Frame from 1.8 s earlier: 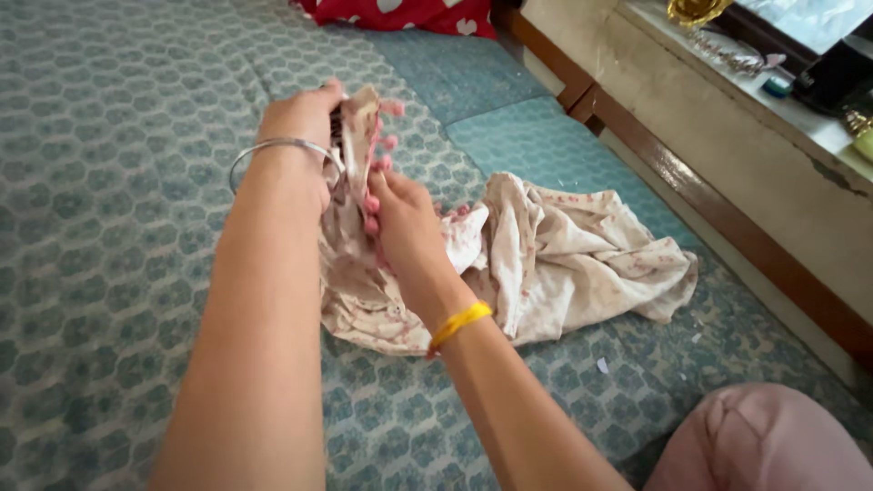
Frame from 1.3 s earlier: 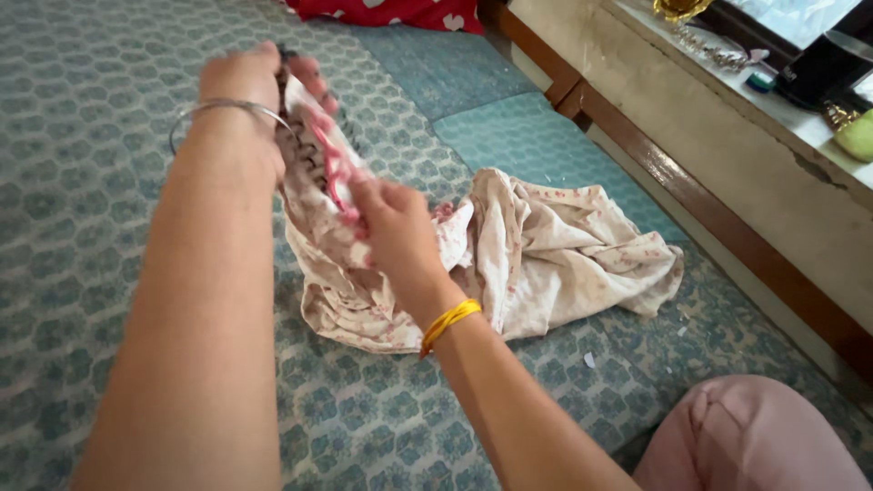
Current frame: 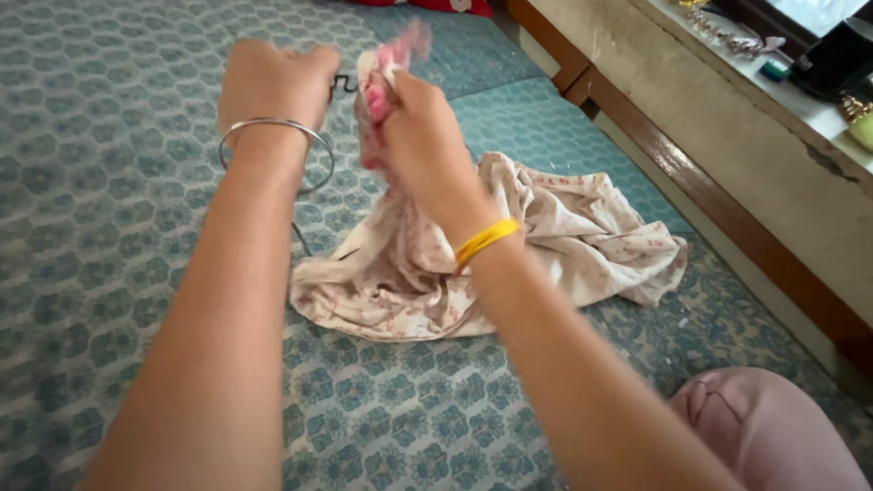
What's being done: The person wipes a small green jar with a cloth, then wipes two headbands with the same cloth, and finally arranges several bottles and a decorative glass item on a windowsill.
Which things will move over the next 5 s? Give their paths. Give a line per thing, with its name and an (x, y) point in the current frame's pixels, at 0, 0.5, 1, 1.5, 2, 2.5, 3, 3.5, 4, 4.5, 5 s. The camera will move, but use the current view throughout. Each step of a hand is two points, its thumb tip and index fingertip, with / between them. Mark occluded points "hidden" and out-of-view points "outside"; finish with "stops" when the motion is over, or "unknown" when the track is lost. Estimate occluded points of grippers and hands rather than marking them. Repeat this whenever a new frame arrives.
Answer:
cream floral cloth with pink pom-poms: (430, 252) (431, 250) (413, 252) (434, 247) (411, 258) (409, 257) (420, 259) (410, 261) (424, 254) (447, 244) (429, 237)
black wavy wire headband: (338, 82) (342, 63) (318, 74) (300, 66) (292, 77) (304, 65) (316, 49) (267, 21) (255, 6) (271, 113) (286, 210)
left hand: (325, 59)/(311, 88) (325, 42)/(302, 72) (304, 51)/(288, 87) (290, 46)/(287, 70) (285, 63)/(282, 86) (298, 42)/(291, 84) (330, 43)/(300, 67) outside/(231, 53) (223, 16)/(246, 55) outside/(248, 40) (382, 70)/(332, 114)
right hand: (377, 100)/(361, 105) (396, 105)/(371, 95) (359, 101)/(356, 119) (363, 113)/(354, 128) (367, 128)/(352, 136) (395, 118)/(371, 128) (399, 134)/(380, 129) (394, 122)/(386, 126) (416, 139)/(400, 122) (479, 123)/(456, 134) (412, 117)/(399, 129)

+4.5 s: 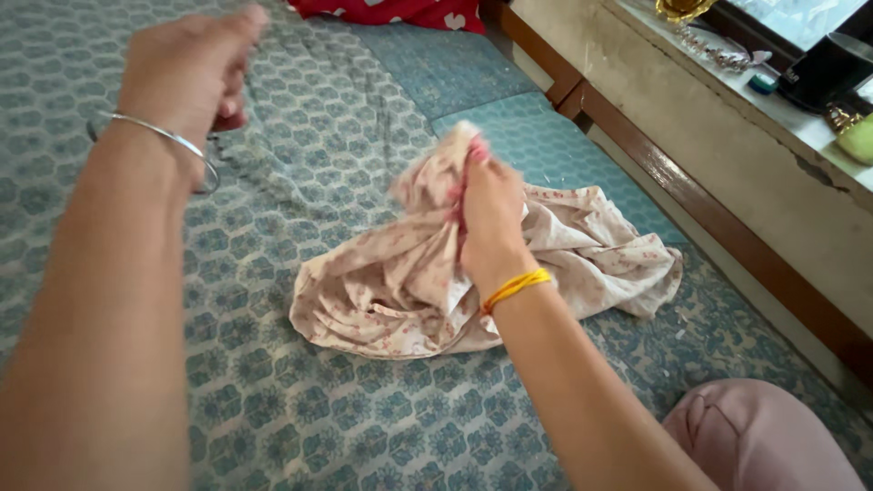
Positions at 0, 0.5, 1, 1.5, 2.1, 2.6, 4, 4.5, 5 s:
cream floral cloth with pink pom-poms: (443, 259) (426, 252) (440, 262) (441, 263) (438, 267) (441, 272) (434, 271) stops
black wavy wire headband: (269, 131) (283, 227) (293, 218) (360, 120) (375, 120) (359, 108) (345, 102) (356, 85) (333, 89)
left hand: (264, 9)/(247, 61) (380, 89)/(330, 132) (384, 102)/(355, 133) (376, 83)/(348, 141) (405, 88)/(384, 114) (376, 73)/(352, 106) (358, 62)/(340, 100) (346, 49)/(335, 84) (334, 57)/(324, 86)
right hand: (475, 141)/(452, 151) (409, 134)/(396, 146) (414, 129)/(399, 148) (399, 131)/(401, 123) (419, 109)/(442, 149) (417, 117)/(386, 140) (413, 145)/(390, 147) (432, 127)/(413, 133) (405, 136)/(370, 145)

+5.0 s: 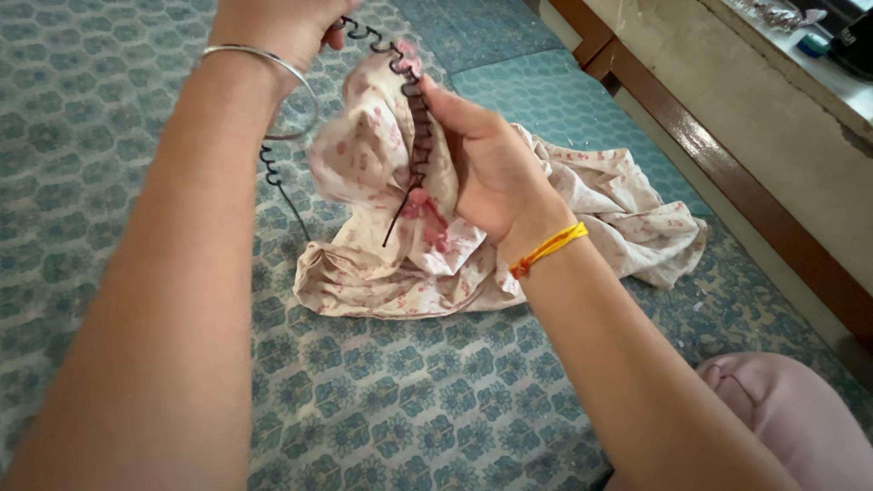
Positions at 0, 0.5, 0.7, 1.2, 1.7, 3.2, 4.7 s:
cream floral cloth with pink pom-poms: (450, 232) (457, 233) (454, 230) (455, 225) (457, 223) (452, 189) (506, 199)
black wavy wire headband: (355, 30) (384, 73) (374, 84) (371, 64) (396, 105) (362, 32) hidden
left hand: outside/(345, 27) (397, 46)/(363, 71) (393, 51)/(362, 74) (356, 14)/(368, 98) (390, 75)/(374, 86) outside/(341, 15) unknown
right hand: (431, 82)/(393, 91) (436, 103)/(420, 87) (433, 101)/(422, 91) (445, 96)/(446, 96) (435, 111)/(416, 120) (499, 98)/(460, 83) (605, 149)/(571, 121)

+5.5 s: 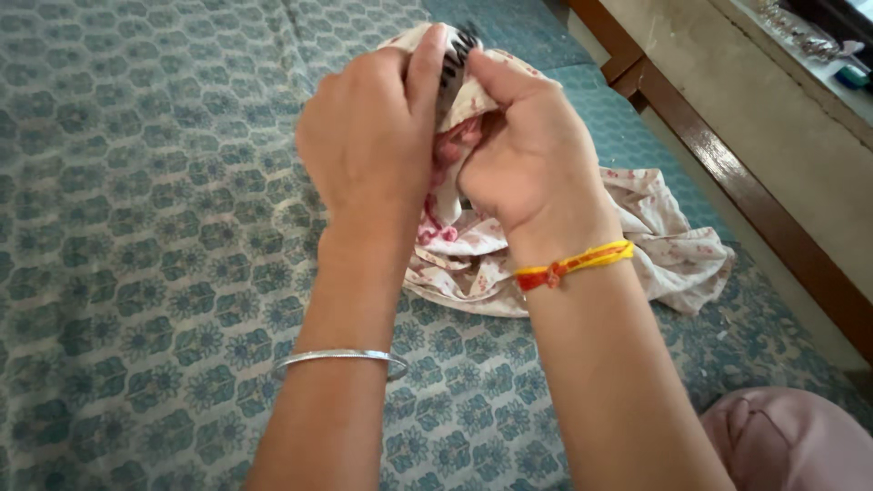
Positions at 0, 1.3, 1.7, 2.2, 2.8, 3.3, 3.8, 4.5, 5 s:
cream floral cloth with pink pom-poms: (471, 225) (613, 206) (640, 242) (632, 240) (661, 273) (682, 293) (662, 288) (778, 282) (568, 236)
black wavy wire headband: (453, 61) (474, 112) (481, 121) (447, 129) (425, 151) (416, 149) (442, 142) (484, 130) outside
left hand: (437, 37)/(409, 92) (490, 129)/(441, 164) (484, 139)/(454, 140) (472, 142)/(436, 165) (405, 79)/(379, 154) (488, 121)/(426, 172) (509, 148)/(427, 220) (495, 26)/(422, 178) outside
right hand: (480, 46)/(469, 56) (484, 88)/(471, 107) (511, 98)/(505, 107) (497, 93)/(487, 121) (486, 119)/(468, 121) (539, 199)/(497, 201) (521, 256)/(506, 201) (591, 62)/(492, 146) (603, 181)/(556, 196)

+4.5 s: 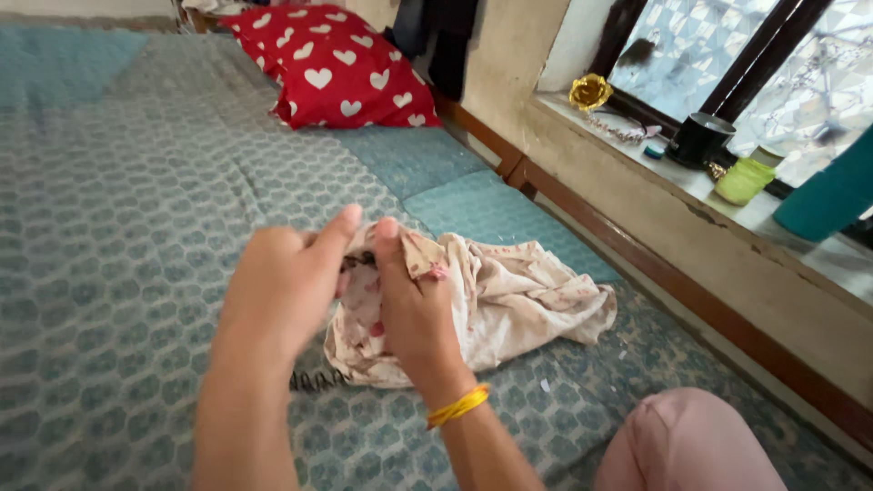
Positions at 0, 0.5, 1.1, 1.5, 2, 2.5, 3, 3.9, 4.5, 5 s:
cream floral cloth with pink pom-poms: (467, 300) (438, 304) (401, 308) (411, 314) (414, 296) (421, 284) (419, 292) (461, 297) stops
black wavy wire headband: (357, 259) (210, 231) (282, 214) (268, 199) (354, 217) (352, 148) (336, 138) (399, 77) (482, 68) (552, 52)
left hand: (348, 216)/(332, 289) (196, 116)/(201, 210) (258, 214)/(312, 219) (262, 162)/(288, 167) (306, 53)/(305, 110) (320, 74)/(294, 121) (295, 80)/(317, 140) (389, 23)/(367, 64) (495, 41)/(488, 69) (557, 42)/(545, 62)
right hand: (388, 226)/(363, 266) (462, 263)/(436, 279) (436, 197)/(412, 191) (449, 191)/(438, 195) (340, 92)/(334, 131) (336, 117)/(332, 154) (385, 125)/(387, 156) (469, 77)/(446, 106) (530, 87)/(526, 89) (598, 67)/(593, 70)

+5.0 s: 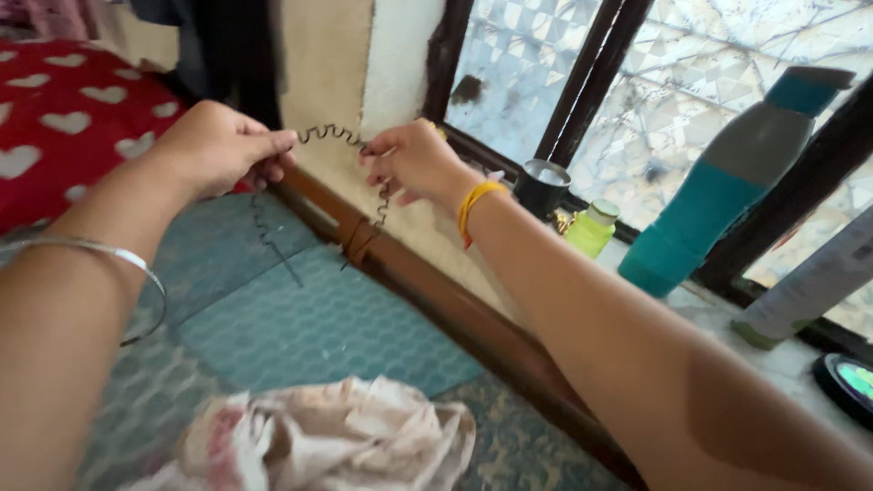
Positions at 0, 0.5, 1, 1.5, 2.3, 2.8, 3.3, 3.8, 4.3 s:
black wavy wire headband: (322, 132) (373, 128) (425, 132) (463, 125) (455, 166) stops
left hand: (293, 138)/(288, 163) (352, 122)/(346, 134) (402, 110)/(400, 116) (437, 107)/(429, 106) (437, 160)/(433, 157) (446, 165)/(434, 142) (441, 160)/(434, 144) (444, 172)/(431, 163) (539, 128)/(536, 116)
right hand: (365, 164)/(364, 165) (410, 136)/(407, 141) (457, 117)/(454, 125) (484, 110)/(483, 117) (495, 144)/(495, 148) (481, 159)/(493, 141) (459, 164)/(478, 144) (489, 172)/(492, 157) (555, 156)/(563, 139)

